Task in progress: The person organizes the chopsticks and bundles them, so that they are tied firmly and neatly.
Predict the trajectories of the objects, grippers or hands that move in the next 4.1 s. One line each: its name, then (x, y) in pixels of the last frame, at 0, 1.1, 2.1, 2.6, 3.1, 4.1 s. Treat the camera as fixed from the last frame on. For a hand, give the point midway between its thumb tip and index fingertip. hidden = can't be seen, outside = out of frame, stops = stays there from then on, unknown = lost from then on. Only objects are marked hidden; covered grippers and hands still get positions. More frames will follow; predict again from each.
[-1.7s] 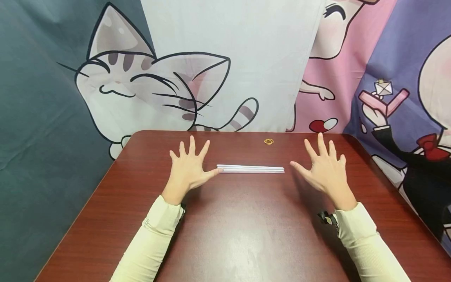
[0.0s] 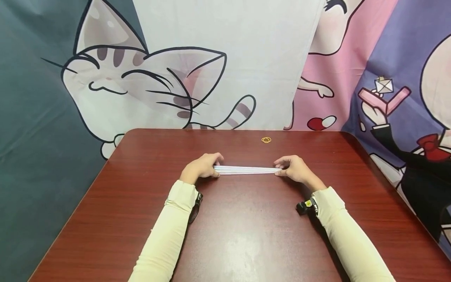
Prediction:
bunch of white chopsticks: (248, 170) (249, 172) (249, 172) (248, 167) (252, 160) (255, 141)
left hand: (220, 169) (218, 176) (219, 177) (220, 169) (224, 161) (224, 140)
right hand: (275, 170) (275, 173) (277, 172) (276, 171) (276, 164) (283, 141)

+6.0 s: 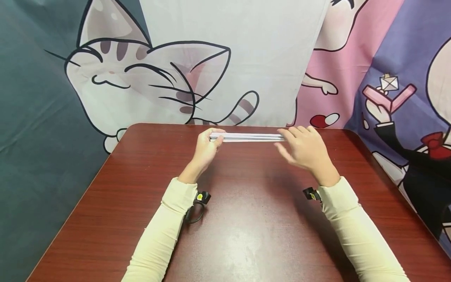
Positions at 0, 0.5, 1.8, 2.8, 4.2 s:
left hand: (224, 135) (227, 135) (233, 135) (244, 133) (238, 134)
right hand: (279, 137) (283, 137) (277, 127) (274, 129) (269, 133)

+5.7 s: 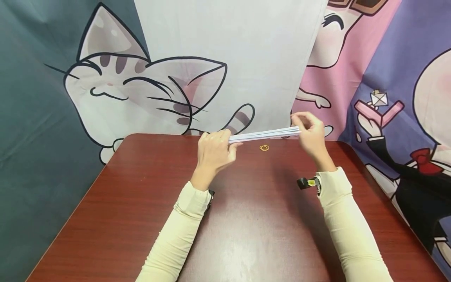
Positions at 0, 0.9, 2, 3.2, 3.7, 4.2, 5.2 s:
bunch of white chopsticks: (254, 136) (247, 141) (245, 141) (248, 147) (247, 147) (244, 144) (247, 146)
yellow rubber band: (264, 147) (263, 149) (284, 137) (273, 137) (274, 140) (272, 148) (280, 140)
left hand: (233, 144) (229, 144) (227, 144) (233, 152) stops
right hand: (291, 120) (269, 145) (280, 136) (270, 136) (271, 138) (271, 145) (274, 136)

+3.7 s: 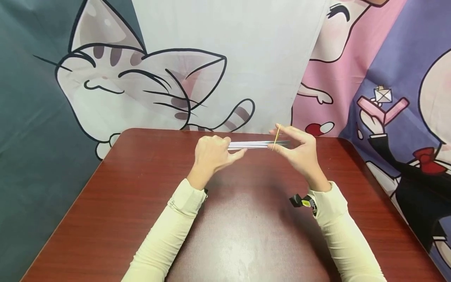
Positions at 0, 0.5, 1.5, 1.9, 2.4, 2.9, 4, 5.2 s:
yellow rubber band: (276, 139) (273, 147) (281, 139) (276, 141) (278, 141) (280, 147) stops
right hand: (272, 136) (272, 143) (275, 134) (268, 140) (270, 139) (274, 148) (283, 130) (275, 137)

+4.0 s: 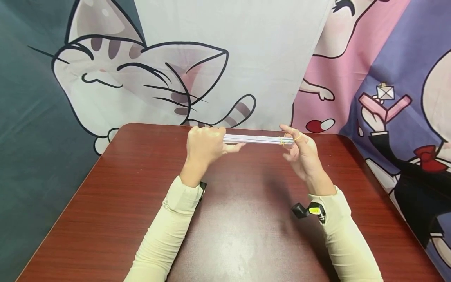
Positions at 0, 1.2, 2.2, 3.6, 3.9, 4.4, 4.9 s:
bunch of white chopsticks: (245, 139) (246, 142) (251, 139) (253, 140) (254, 141) (256, 140) (258, 142)
yellow rubber band: (283, 141) (284, 144) (279, 140) (277, 141) (277, 142) (273, 141) (269, 143)
left hand: (229, 144) (233, 146) (233, 144) (233, 142) (235, 142) (235, 142) (239, 144)
right hand: (285, 127) (278, 135) (278, 141) (278, 144) (276, 145) (274, 143) (266, 145)

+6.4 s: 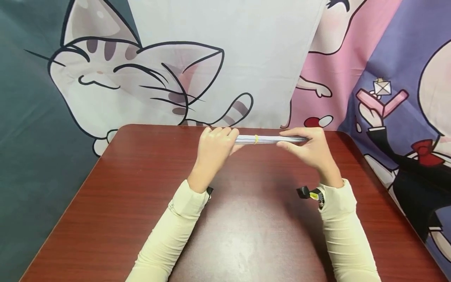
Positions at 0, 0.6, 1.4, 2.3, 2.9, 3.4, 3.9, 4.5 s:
bunch of white chopsticks: (257, 139) (260, 143) (263, 144) (262, 138) (258, 138) (265, 132) (264, 124) (256, 128)
yellow rubber band: (256, 139) (262, 143) (267, 144) (266, 137) (260, 138) (266, 132) (266, 124) (258, 128)
right hand: (279, 141) (281, 145) (286, 146) (283, 131) (276, 134) (280, 123) (282, 110) (271, 125)

